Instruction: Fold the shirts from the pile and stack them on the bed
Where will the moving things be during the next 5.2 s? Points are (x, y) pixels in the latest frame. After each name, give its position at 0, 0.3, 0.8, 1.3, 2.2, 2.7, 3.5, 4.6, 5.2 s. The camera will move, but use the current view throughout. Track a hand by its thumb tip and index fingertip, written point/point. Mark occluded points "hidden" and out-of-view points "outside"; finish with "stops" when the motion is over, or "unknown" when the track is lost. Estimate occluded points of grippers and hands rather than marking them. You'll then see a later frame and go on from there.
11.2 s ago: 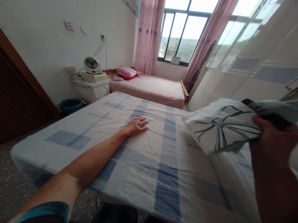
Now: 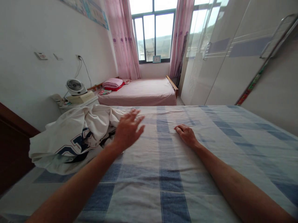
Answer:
white T-shirt with navy IOKR lettering: (77, 135) (77, 135) (77, 135) (77, 135) (77, 135) (76, 133) (88, 130) (138, 146) (137, 151)
left hand: (144, 125)/(144, 116) (157, 137)/(157, 131) (155, 136)/(155, 130) (155, 136)/(155, 130) (155, 137)/(155, 130) (112, 108)/(108, 105) (94, 106)/(92, 108) (127, 127)/(125, 124) (152, 127)/(158, 121)

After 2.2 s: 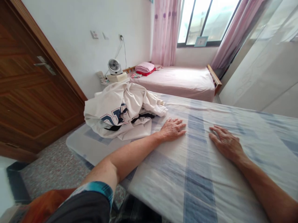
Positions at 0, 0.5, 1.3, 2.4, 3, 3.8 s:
white T-shirt with navy IOKR lettering: (121, 105) (117, 106) (125, 106) (164, 136) (176, 143) (196, 133)
left hand: (186, 133)/(186, 125) (151, 89)/(146, 86) (134, 84)/(131, 86) (158, 113)/(156, 110) (204, 122)/(211, 116) (155, 117)/(158, 116)
right hand: (211, 133)/(209, 129) (212, 134)/(209, 129) (212, 133)/(209, 129) (212, 133)/(209, 129) (212, 133)/(209, 129) (266, 116)/(255, 118)

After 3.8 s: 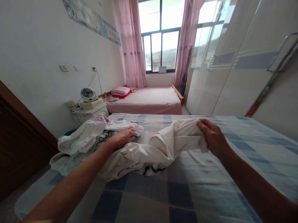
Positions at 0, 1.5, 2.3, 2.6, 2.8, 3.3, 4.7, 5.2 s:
white T-shirt with navy IOKR lettering: (154, 149) (183, 161) (221, 164) (212, 155) (182, 143) (179, 146) (178, 146) (188, 167)
left hand: (133, 139)/(137, 137) (132, 133)/(133, 130) (153, 147)/(155, 148) (149, 120)/(148, 120) (145, 121)/(144, 119) (154, 144)/(159, 141) (147, 139)/(149, 140) (146, 158)/(149, 152)
right hand: (197, 123)/(195, 125) (235, 154)/(231, 149) unknown

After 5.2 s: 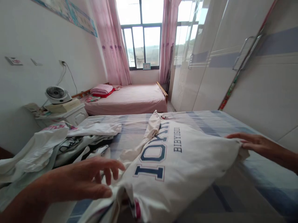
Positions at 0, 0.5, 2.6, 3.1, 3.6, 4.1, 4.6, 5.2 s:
white T-shirt with navy IOKR lettering: (172, 164) (177, 166) (169, 160) (167, 160) (164, 159) (166, 158) (164, 159) (162, 158)
left hand: (116, 174)/(123, 163) (156, 140)/(151, 137) (113, 133)/(115, 133) (110, 133)/(113, 131) (126, 135)/(123, 137) (127, 134)/(127, 136) (125, 135)/(125, 134) (126, 134)/(125, 133)

